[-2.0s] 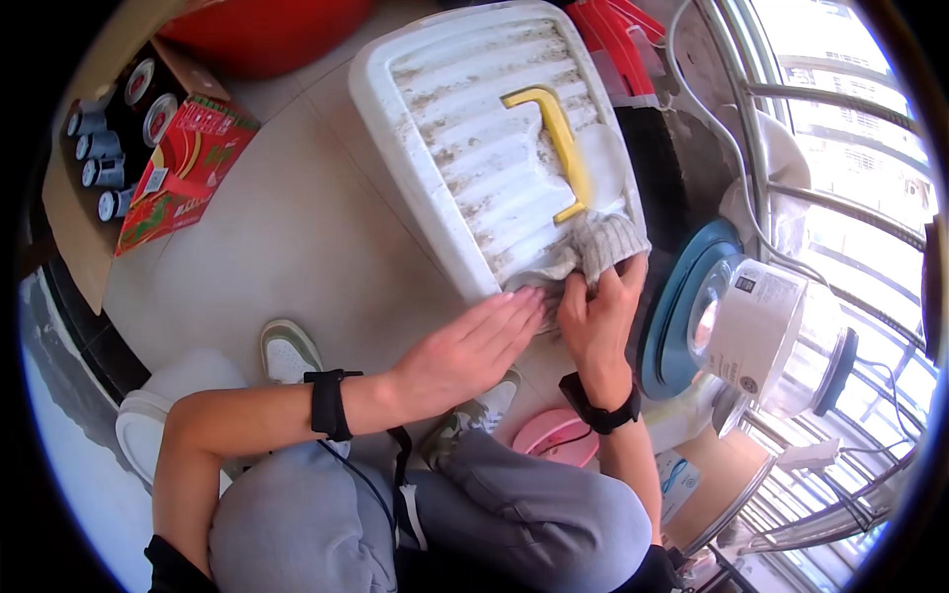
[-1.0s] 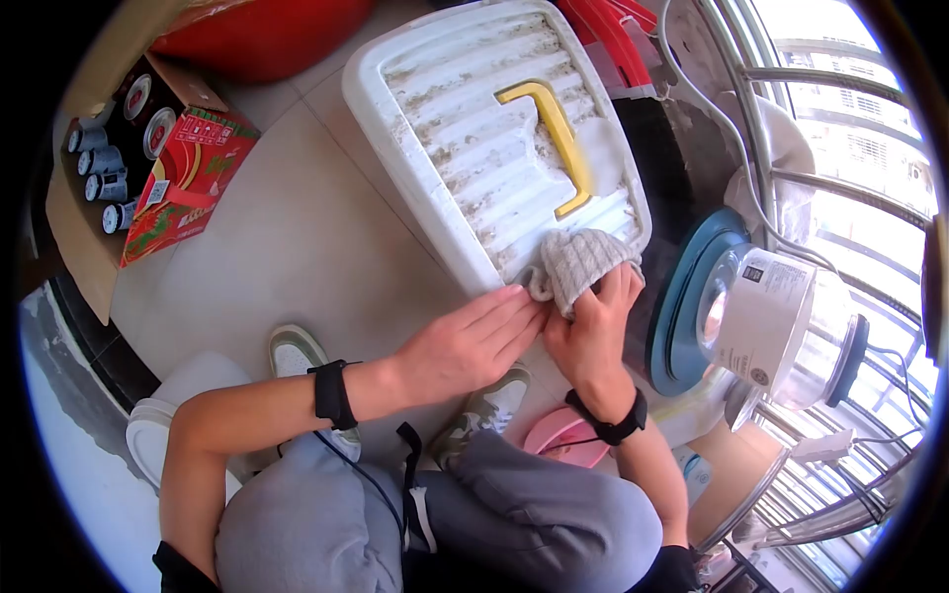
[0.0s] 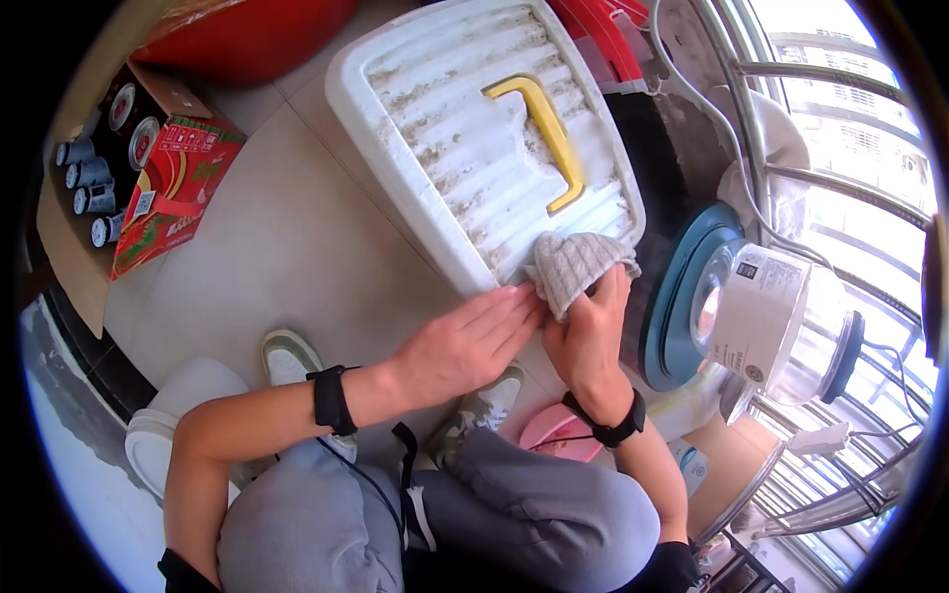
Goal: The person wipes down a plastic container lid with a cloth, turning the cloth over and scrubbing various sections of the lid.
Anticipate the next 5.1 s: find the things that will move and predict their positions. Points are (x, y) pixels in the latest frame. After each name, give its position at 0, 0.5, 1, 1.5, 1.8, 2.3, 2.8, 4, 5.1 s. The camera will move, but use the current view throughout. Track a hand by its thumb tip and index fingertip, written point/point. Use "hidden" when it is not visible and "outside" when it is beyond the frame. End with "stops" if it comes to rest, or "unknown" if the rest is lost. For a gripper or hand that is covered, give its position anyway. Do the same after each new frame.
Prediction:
grey striped cloth: (575, 264) (592, 240) (569, 267) (599, 234) (607, 223) (600, 234) (566, 265) (579, 250) (592, 248)
left hand: (503, 339)/(531, 303) (503, 339)/(537, 307) (496, 341)/(531, 307) (508, 336)/(542, 304) (510, 332)/(548, 299) (511, 335)/(540, 315) (502, 338)/(518, 328) (510, 333)/(529, 325) (509, 334)/(529, 319)
right hand: (568, 301)/(549, 249) (577, 296)/(583, 269) (549, 317)/(555, 299) (585, 282)/(593, 265) (595, 266)/(601, 244) (587, 262)/(584, 217) (549, 309)/(544, 255) (580, 285)/(569, 231) (572, 281)/(571, 233)

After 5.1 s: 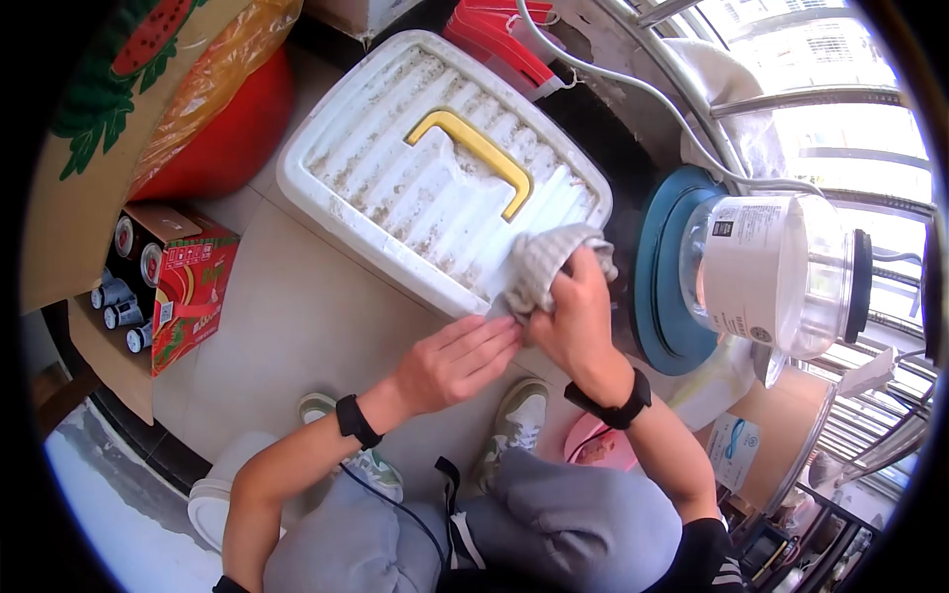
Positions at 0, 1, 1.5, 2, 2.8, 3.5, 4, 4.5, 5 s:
grey striped cloth: (547, 262) (526, 314) (501, 381) (438, 389) (514, 266) (484, 258) (491, 236) (481, 264) (492, 237)
left hand: (492, 360)/(507, 343) (365, 280)/(379, 226) (446, 383)/(452, 355) (409, 443)/(425, 418) (483, 268)/(515, 221) (470, 305)/(471, 260) (505, 259)/(503, 224) (470, 325)/(470, 273) (511, 280)/(515, 215)
right hand: (539, 298)/(521, 255) (607, 355)/(548, 302) (635, 414)/(527, 360) (588, 398)/(525, 327) (575, 347)/(589, 307) (483, 335)/(515, 276) (480, 336)/(500, 293) stops

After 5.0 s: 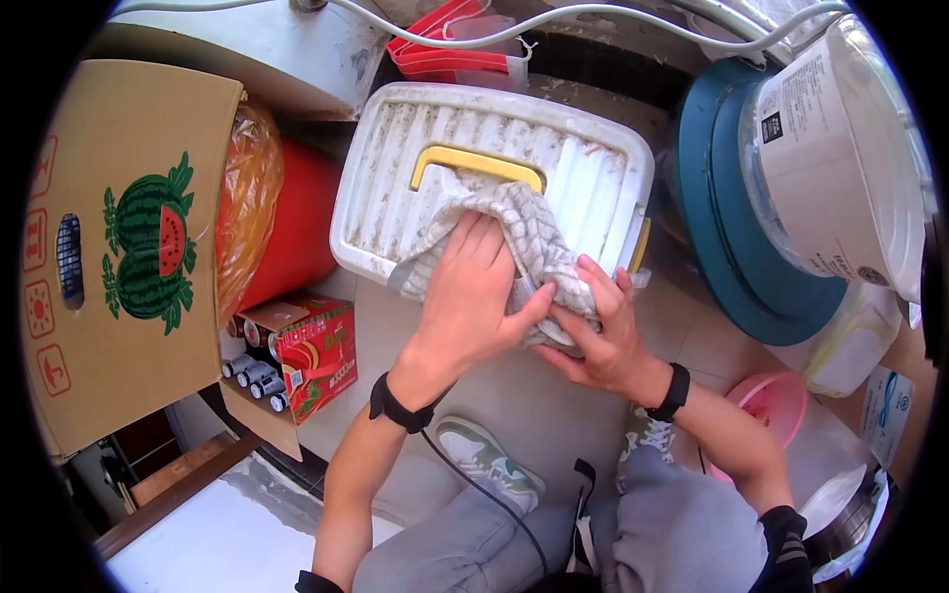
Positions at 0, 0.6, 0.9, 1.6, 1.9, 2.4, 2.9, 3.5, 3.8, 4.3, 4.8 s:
grey striped cloth: (519, 249) (529, 237) (524, 233) (526, 227) (493, 216) (510, 215) (484, 218) (481, 238) (489, 243) (487, 221) (492, 227)
left hand: (547, 289)/(526, 221) (558, 302)/(538, 227) (560, 302)/(540, 225) (558, 260)/(528, 204) (497, 222)/(467, 183) (528, 237)/(522, 189) (500, 229)/(482, 186) (465, 192)/(449, 182) (473, 205)/(445, 181) (536, 260)/(506, 195) (527, 260)/(494, 199)
right hand: (543, 342)/(546, 303) (543, 346)/(548, 311) (535, 347)/(543, 308) (547, 347)/(548, 303) (513, 340)/(497, 291) (504, 329)/(507, 290) (500, 330)/(511, 293) (506, 332)/(517, 296) (506, 332)/(513, 293) (506, 330)/(516, 298) (510, 330)/(523, 304)

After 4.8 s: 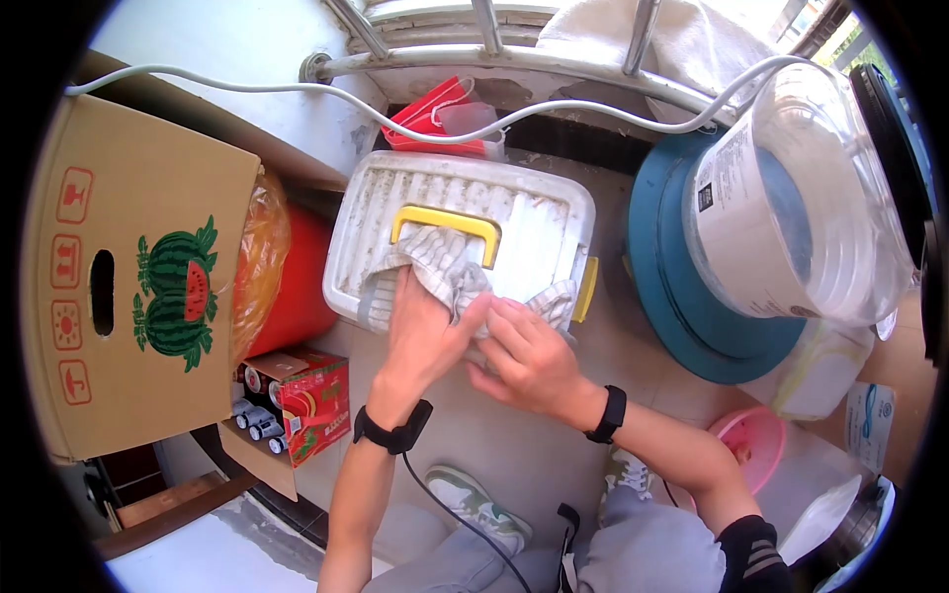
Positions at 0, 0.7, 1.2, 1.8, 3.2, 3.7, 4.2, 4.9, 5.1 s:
grey striped cloth: (457, 277) (469, 281) (436, 309) (461, 283) (479, 260) (492, 262) (417, 295) (426, 411) (491, 303)
left hand: (487, 302)/(458, 253) (488, 318)/(457, 255) (367, 349)/(387, 310) (440, 234)/(426, 246) (511, 270)/(487, 243) (488, 246)/(488, 235) (293, 287)/(295, 254) (327, 447)/(341, 401) (487, 375)/(467, 347)
right hand: (478, 363)/(487, 340) (496, 287)/(499, 234) (488, 308)/(475, 272) (493, 314)/(476, 284) (490, 320)/(484, 288) (492, 318)/(482, 294) (503, 334)/(495, 314) (715, 383)/(691, 288) (545, 281)/(536, 191)

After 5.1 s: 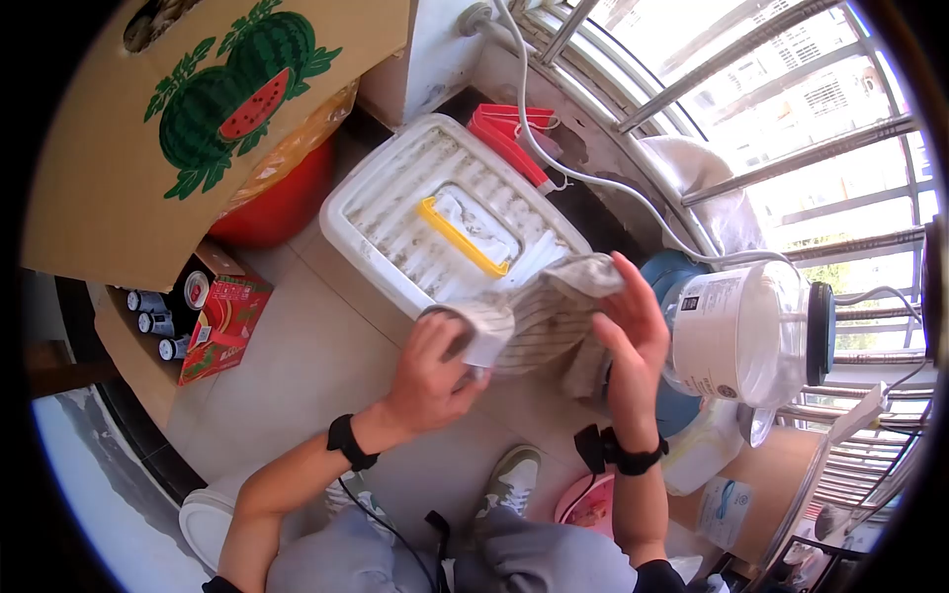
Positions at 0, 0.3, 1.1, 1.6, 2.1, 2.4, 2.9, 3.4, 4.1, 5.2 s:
grey striped cloth: (534, 314) (504, 300) (493, 306) (494, 306) (495, 306) (495, 307) (500, 306) (498, 304) (499, 307) (503, 317)
left hand: (481, 372)/(481, 340) (490, 381)/(498, 347) (492, 378)/(497, 337) (495, 379)/(501, 339) (494, 378)/(501, 338) (493, 379)/(500, 337) (497, 378)/(498, 342) (495, 378)/(496, 341) (493, 376)/(496, 340) (492, 377)/(492, 348)
right hand: (599, 319)/(619, 256) (526, 266)/(524, 216) (524, 268)/(521, 246) (529, 269)/(525, 247) (528, 267)/(524, 246) (528, 269)/(525, 248) (528, 270)/(525, 246) (530, 271)/(532, 246) (526, 312)/(533, 285) (531, 352)/(530, 311)

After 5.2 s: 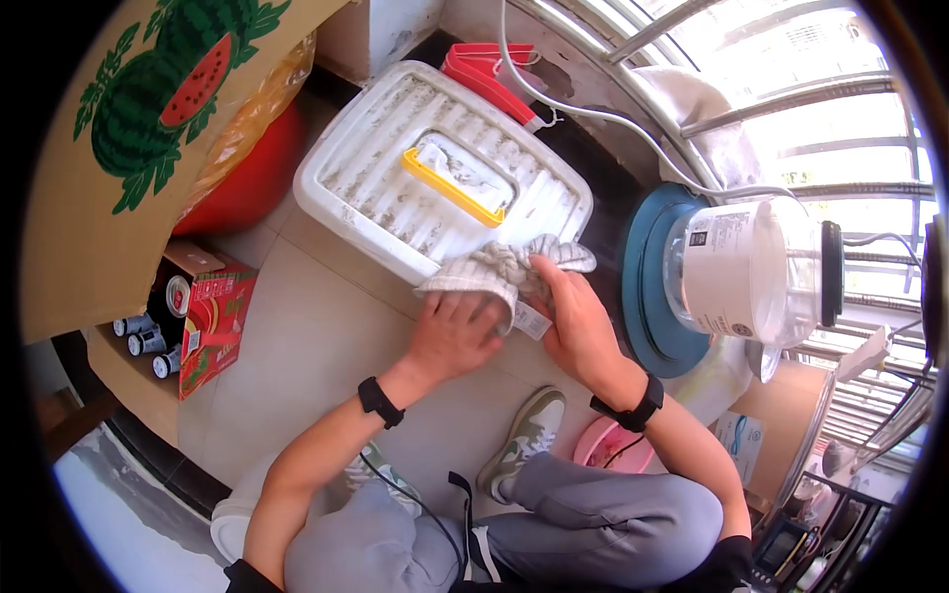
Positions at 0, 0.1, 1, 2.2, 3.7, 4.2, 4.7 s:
right hand: (538, 303)/(534, 261) (545, 307)/(543, 261) (535, 256)/(538, 209) (552, 231)/(570, 183) (548, 233)/(562, 187) (544, 248)/(562, 198) (532, 277)/(540, 231)

